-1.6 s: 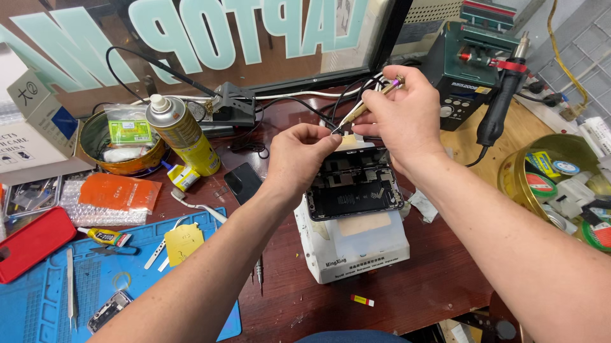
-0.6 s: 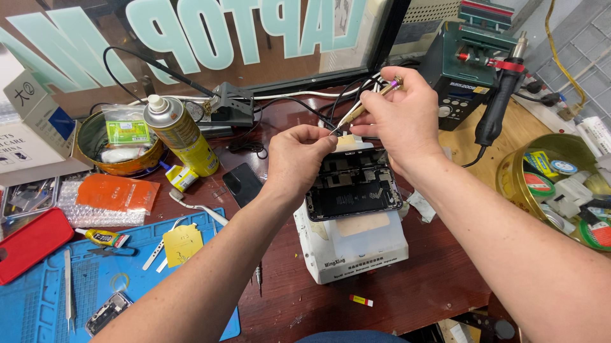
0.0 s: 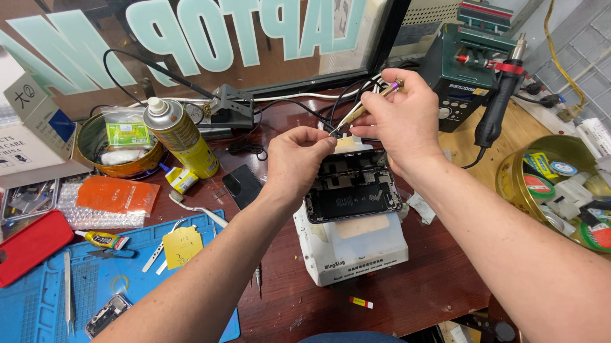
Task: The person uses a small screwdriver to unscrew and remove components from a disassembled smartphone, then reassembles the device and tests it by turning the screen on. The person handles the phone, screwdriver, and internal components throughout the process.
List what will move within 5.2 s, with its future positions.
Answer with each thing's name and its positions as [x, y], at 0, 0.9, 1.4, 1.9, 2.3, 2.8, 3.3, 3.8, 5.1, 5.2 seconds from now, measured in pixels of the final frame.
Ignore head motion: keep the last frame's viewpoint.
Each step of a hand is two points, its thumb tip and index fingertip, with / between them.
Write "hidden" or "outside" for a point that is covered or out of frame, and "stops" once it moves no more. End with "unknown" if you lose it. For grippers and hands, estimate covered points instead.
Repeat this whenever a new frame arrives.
left hand: [333, 140]/[332, 143] [317, 141]/[317, 141] [332, 157]/[338, 149] [333, 143]/[339, 147] [329, 144]/[334, 150] [322, 139]/[324, 131] [335, 142]/[329, 143] stops

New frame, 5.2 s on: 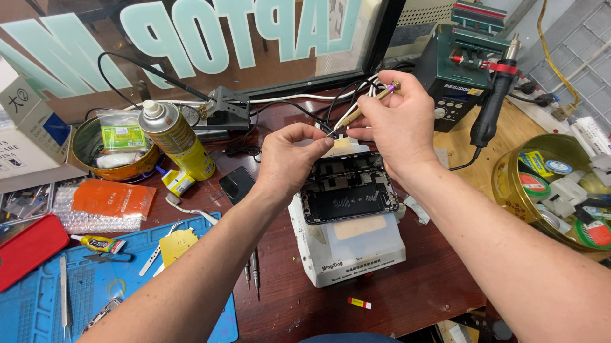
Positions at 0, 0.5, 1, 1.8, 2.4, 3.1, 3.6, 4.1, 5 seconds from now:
gold precision screwdriver with purple cap: [363, 108] [363, 108] [363, 108] [363, 109] [368, 154] [353, 164] [347, 167] [322, 181] [337, 182]
left hand: [332, 142]/[327, 146] [331, 141]/[326, 145] [331, 141]/[326, 145] [321, 153]/[324, 158] [306, 145]/[317, 160] [303, 139]/[317, 160] [303, 139]/[317, 159] [303, 142]/[320, 157] [305, 145]/[320, 155]
right hand: [363, 98]/[376, 75] [363, 99]/[377, 75] [363, 99]/[375, 76] [363, 98]/[378, 75] [367, 151]/[376, 121] [349, 162]/[355, 138] [342, 165]/[347, 140] [321, 176]/[308, 148] [331, 173]/[321, 149]

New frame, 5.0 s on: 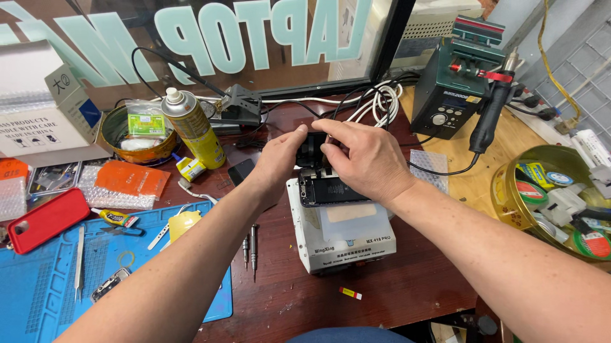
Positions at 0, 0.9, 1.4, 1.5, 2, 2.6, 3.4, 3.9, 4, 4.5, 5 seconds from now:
gold precision screwdriver with purple cap: [326, 152] [371, 90] [337, 105] [336, 107] [340, 106] [335, 111] [349, 100] stops
left hand: [304, 127]/[318, 139] [322, 145]/[321, 158] [322, 152]/[323, 159] [323, 152]/[322, 156] [320, 144]/[319, 152] [321, 145]/[320, 155] [323, 132]/[316, 133] stops
right hand: [321, 144]/[313, 122] [368, 79]/[384, 47] [334, 100]/[340, 73] [332, 103]/[337, 76] [335, 100]/[343, 75] [332, 105]/[338, 85] [356, 88]/[371, 63] stops

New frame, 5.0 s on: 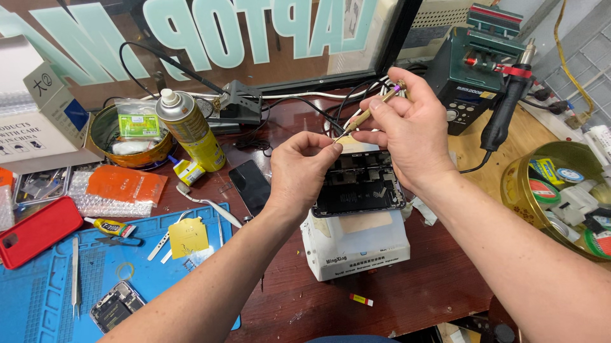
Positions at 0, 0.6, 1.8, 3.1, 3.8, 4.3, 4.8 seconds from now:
gold precision screwdriver with purple cap: [368, 113] [369, 113] hidden [384, 158] [374, 163] [365, 167] [364, 165]

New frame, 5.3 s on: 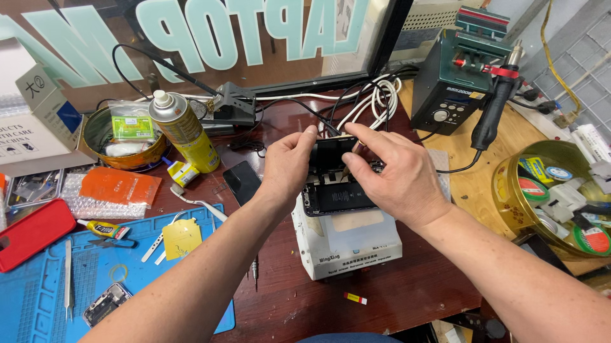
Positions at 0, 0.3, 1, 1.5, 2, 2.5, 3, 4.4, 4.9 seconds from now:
gold precision screwdriver with purple cap: [351, 157] [351, 163] [381, 86] [350, 114] [361, 99] [360, 105] stops
left hand: [313, 128]/[325, 147] [313, 129]/[325, 147] [329, 161]/[328, 167] [329, 167]/[328, 167] [325, 145]/[324, 155] [331, 141]/[325, 140] stops
right hand: [353, 156]/[349, 130] [353, 154]/[348, 131] [379, 82]/[397, 42] [348, 114]/[352, 83] [361, 90]/[384, 61] [357, 94]/[380, 68] stops

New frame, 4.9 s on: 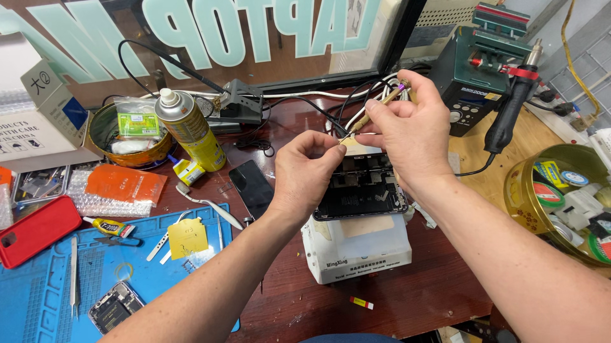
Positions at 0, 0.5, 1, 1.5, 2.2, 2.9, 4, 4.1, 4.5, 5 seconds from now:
gold precision screwdriver with purple cap: [372, 113] [372, 113] [373, 112] [403, 123] [382, 158] [372, 162] [371, 166] [372, 165] [463, 169] [482, 202]
left hand: [342, 147]/[338, 149] [341, 146]/[339, 150] [341, 146]/[339, 148] [331, 134]/[337, 152] [323, 134]/[337, 146] [323, 133]/[337, 147] [322, 134]/[335, 150] [322, 134]/[334, 151] [323, 141]/[330, 162] [328, 146]/[332, 164]
right hand: [372, 102]/[394, 72] [371, 102]/[393, 72] [371, 103]/[392, 72] [399, 122]/[427, 84] [380, 159]/[392, 129] [367, 162]/[373, 128] [372, 160]/[377, 133] [379, 159]/[385, 126] [469, 159]/[484, 138] [464, 204]/[465, 204]

